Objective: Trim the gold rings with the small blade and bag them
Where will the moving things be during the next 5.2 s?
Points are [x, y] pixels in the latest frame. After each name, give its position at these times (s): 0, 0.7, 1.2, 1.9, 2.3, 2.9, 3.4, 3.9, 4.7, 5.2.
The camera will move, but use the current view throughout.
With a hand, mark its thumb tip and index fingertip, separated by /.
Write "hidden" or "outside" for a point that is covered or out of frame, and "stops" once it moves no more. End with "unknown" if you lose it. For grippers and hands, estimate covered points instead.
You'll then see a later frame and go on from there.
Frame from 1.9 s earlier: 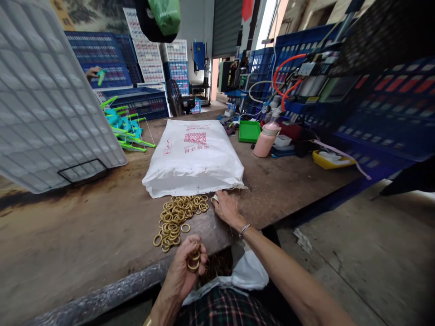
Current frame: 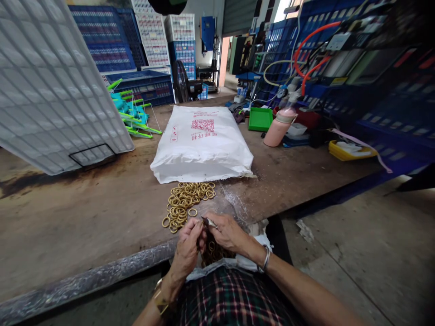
small blade with white handle: hidden [209, 214] [214, 191] [209, 215] [208, 211] [209, 203] [211, 199] [209, 202] [205, 212] [204, 213]
gold ring: [203, 224] [205, 229] [196, 236] hidden hidden hidden hidden hidden hidden hidden
left hand: [203, 221]/[202, 231] [202, 228]/[202, 239] [197, 225]/[199, 224] [196, 213]/[197, 216] [197, 211]/[198, 211] [199, 204]/[202, 208] [203, 207]/[206, 210] [199, 207]/[202, 215] [198, 207]/[198, 217] [197, 209]/[197, 220]

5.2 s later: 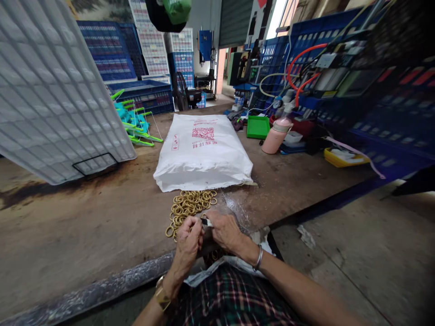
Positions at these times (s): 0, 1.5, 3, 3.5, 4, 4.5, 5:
small blade with white handle: [207, 222] [215, 226] [220, 219] [219, 220] [211, 233] [220, 210] [217, 199]
gold ring: hidden [204, 220] [209, 229] [208, 230] [205, 234] [210, 232] [205, 239]
left hand: [201, 218]/[201, 230] [213, 259]/[212, 260] [212, 227]/[211, 234] [209, 231]/[209, 239] [205, 230]/[206, 234] [211, 234]/[212, 240] [204, 232]/[207, 234]
right hand: [213, 224]/[207, 222] [214, 229]/[209, 224] [209, 224]/[210, 230] [211, 223]/[211, 230] [217, 237]/[210, 237] [223, 214]/[218, 213] [218, 202]/[217, 199]

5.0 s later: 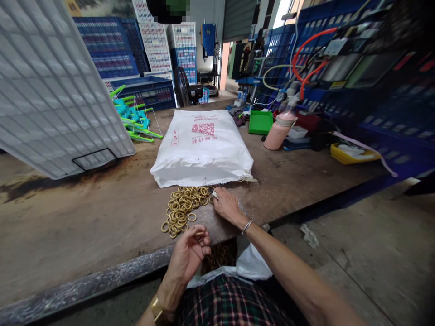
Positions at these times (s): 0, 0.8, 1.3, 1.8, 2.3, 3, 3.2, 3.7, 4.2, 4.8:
small blade with white handle: [214, 195] [212, 216] [212, 225] [207, 228] [209, 192] [214, 197] [213, 208] [208, 217] [204, 227] [202, 218]
gold ring: [211, 198] [202, 228] [201, 227] [199, 232] [194, 238] hidden hidden hidden hidden hidden
gold ring: hidden hidden hidden hidden hidden [203, 205] [203, 220] [198, 225] [196, 227] [196, 229]
left hand: [199, 228]/[201, 230] [206, 229]/[206, 233] [202, 227]/[202, 235] [201, 229]/[200, 239] [195, 230]/[196, 234] [197, 221]/[197, 217] [200, 225]/[204, 217] [199, 225]/[200, 233] [195, 224]/[196, 233] [196, 230]/[195, 240]
right hand: [216, 199]/[215, 195] [205, 221]/[210, 226] [209, 225]/[206, 231] [211, 230]/[206, 230] [206, 193]/[207, 191] [208, 202]/[207, 205] [205, 216]/[205, 217] [199, 221]/[205, 227] [205, 229]/[203, 233] [209, 221]/[204, 219]

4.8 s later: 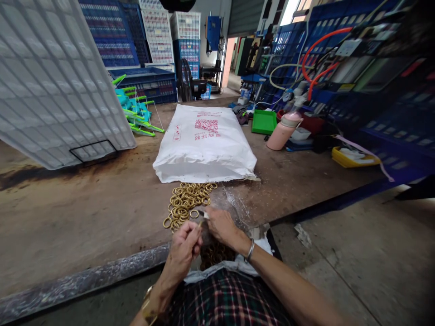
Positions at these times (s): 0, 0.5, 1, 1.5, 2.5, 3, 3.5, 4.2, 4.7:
small blade with white handle: [205, 215] [208, 196] [215, 202] [212, 208] [210, 213] [206, 224] [208, 211] [210, 196] [209, 205]
gold ring: hidden hidden [204, 201] [203, 219] [201, 221] [199, 223] [209, 228] [194, 237] hidden
gold ring: hidden hidden hidden hidden hidden hidden hidden [206, 201] [201, 219]
left hand: [201, 226]/[199, 237] [198, 227]/[198, 227] [194, 217]/[195, 223] [201, 221]/[204, 215] [200, 222]/[200, 230] [197, 220]/[197, 228] [205, 228]/[205, 238] [194, 223]/[195, 228] [201, 224]/[203, 215]
right hand: [211, 218]/[207, 216] [209, 199]/[207, 195] [210, 200]/[208, 205] [202, 217]/[203, 216] [202, 216]/[204, 223] [206, 225]/[203, 229] [212, 215]/[208, 213] [209, 198]/[208, 198] [203, 217]/[202, 215]

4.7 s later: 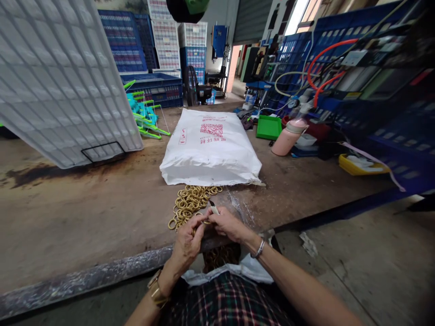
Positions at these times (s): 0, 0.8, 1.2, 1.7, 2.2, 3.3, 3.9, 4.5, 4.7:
small blade with white handle: [214, 208] [214, 219] [208, 225] [208, 224] [212, 206] [215, 213] [209, 227] [209, 217] [209, 212]
gold ring: [207, 222] [203, 221] [203, 227] [203, 229] [200, 240] hidden hidden hidden hidden
gold ring: [213, 206] [213, 206] [213, 206] [213, 206] hidden [206, 223] [202, 227] [208, 231] [217, 254]
left hand: [206, 227]/[208, 218] [203, 221]/[203, 229] [203, 222]/[202, 231] [205, 226]/[203, 235] [204, 226]/[202, 230] [207, 224]/[208, 227] [202, 223]/[202, 230] [210, 235]/[209, 246] [221, 254]/[220, 262]
right hand: [208, 220]/[207, 218] [210, 220]/[208, 226] [212, 230]/[206, 231] [214, 226]/[209, 224] [212, 209]/[212, 204] [204, 218]/[208, 224] [211, 230]/[207, 233] [215, 221]/[211, 220] [211, 215]/[208, 214]

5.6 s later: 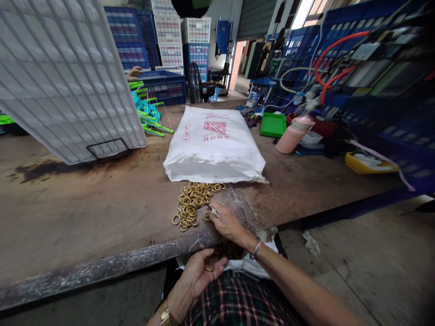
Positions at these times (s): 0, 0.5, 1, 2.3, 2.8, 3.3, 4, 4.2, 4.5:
small blade with white handle: [213, 211] [222, 217] [224, 214] [225, 225] [226, 224] [217, 231] [222, 200] [225, 189] [223, 177]
gold ring: [207, 216] [214, 221] [217, 221] [220, 227] [220, 228] [216, 231] [212, 232] [190, 230] [164, 234]
left hand: [214, 249]/[215, 247] [211, 249]/[215, 254] [216, 267]/[211, 251] [218, 228]/[216, 235] [216, 229]/[216, 237] [214, 228]/[215, 237] [209, 229]/[211, 234] [188, 225]/[189, 227] [162, 223]/[161, 226]
right hand: [211, 213]/[206, 211] [216, 218]/[213, 219] [218, 217]/[214, 219] [218, 224]/[217, 232] [222, 223]/[220, 231] [223, 234]/[217, 235] [227, 204]/[224, 199] [227, 193]/[225, 187] [225, 182]/[220, 174]

